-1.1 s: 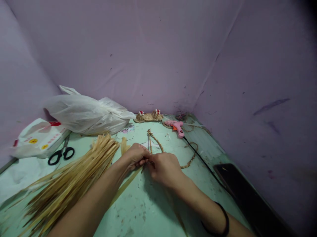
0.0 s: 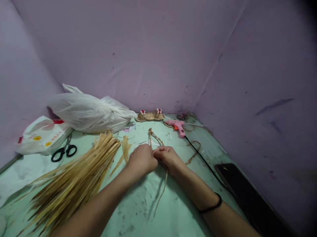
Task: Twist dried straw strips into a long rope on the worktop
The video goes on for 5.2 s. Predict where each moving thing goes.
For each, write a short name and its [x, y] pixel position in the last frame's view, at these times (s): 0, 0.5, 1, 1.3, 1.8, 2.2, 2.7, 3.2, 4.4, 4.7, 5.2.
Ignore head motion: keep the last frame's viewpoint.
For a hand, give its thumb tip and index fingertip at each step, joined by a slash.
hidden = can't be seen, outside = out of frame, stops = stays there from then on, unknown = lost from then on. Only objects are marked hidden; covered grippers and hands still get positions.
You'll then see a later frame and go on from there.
braided straw rope: [152, 145] [154, 147] [152, 149] stops
short wide straw strip: [125, 149] [125, 149] [125, 149] [125, 149] [125, 149] [125, 149] [125, 149] [125, 156] [141, 165] [138, 171] [143, 175]
left hand: [152, 162]/[152, 163] [152, 153]/[154, 154] [154, 159]/[151, 158] [154, 158]/[147, 156] [151, 157]/[151, 157] [149, 160]/[150, 161] [135, 146]/[134, 148] [124, 146]/[122, 145] [149, 157]/[148, 159] stops
right hand: [154, 156]/[154, 156] [156, 154]/[156, 156] [159, 158]/[157, 158] [158, 169]/[156, 168] [154, 154]/[155, 161] [154, 158]/[154, 161] stops

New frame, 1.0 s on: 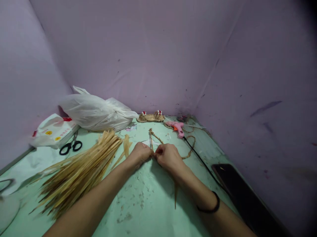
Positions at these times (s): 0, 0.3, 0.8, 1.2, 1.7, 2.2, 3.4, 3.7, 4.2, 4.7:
short wide straw strip: [126, 146] [126, 146] [126, 146] [126, 146] [126, 146] [125, 153] [140, 162] [137, 166] [142, 171] [134, 165]
left hand: [153, 156]/[150, 155] [152, 155]/[146, 153] [149, 153]/[150, 154] [148, 156]/[149, 158] [135, 142]/[134, 145] [125, 143]/[124, 142] [148, 154]/[147, 156] [148, 154]/[147, 156] [149, 153]/[147, 157] [146, 151]/[147, 153]
right hand: [158, 155]/[155, 156] [156, 165]/[154, 164] [152, 151]/[153, 157] [152, 155]/[152, 158] stops

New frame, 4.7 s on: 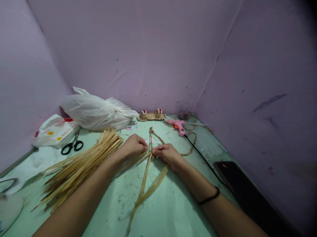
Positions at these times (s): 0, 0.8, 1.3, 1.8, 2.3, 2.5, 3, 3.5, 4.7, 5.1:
short wide straw strip: [135, 163] [136, 163] [136, 164] [137, 166] [136, 167] [138, 166] [144, 170] [143, 166] [120, 152] [120, 152]
long straw strip: hidden hidden hidden hidden hidden hidden hidden hidden [86, 145] [121, 163]
left hand: [147, 150]/[148, 151] [151, 149]/[148, 150] [148, 152]/[146, 151] [149, 153]/[149, 153] [149, 154]/[150, 155] [148, 153]/[149, 152] [147, 152]/[148, 154] [148, 148]/[147, 150] [101, 126]/[100, 129] [140, 150]/[141, 154]

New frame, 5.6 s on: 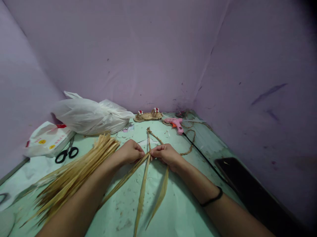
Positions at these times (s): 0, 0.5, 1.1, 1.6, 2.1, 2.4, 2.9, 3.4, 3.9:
long straw strip: [124, 180] [124, 178] [122, 179] [128, 196] [138, 195] [138, 195] [176, 180] [176, 177] [175, 178]
left hand: [145, 155]/[144, 160] [138, 159]/[139, 160] [137, 157]/[140, 160] [143, 160]/[144, 163] [150, 155]/[145, 161] [150, 154]/[145, 158] [151, 155]/[148, 159] [151, 152]/[152, 154] [151, 154]/[147, 157]

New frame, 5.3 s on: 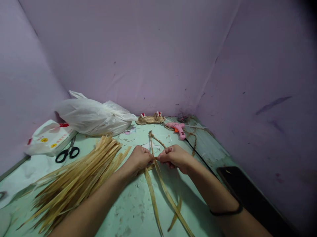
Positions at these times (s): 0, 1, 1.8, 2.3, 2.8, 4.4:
braided straw rope: [153, 151] [152, 150] [151, 152] [152, 151] [155, 152] [149, 157]
long straw strip: [168, 196] [166, 194] [137, 203] hidden hidden hidden
right hand: [159, 159]/[161, 160] [158, 156]/[156, 154] [153, 161]/[152, 165] [155, 164]/[154, 162] [158, 161]/[154, 161] [155, 160]/[156, 166]

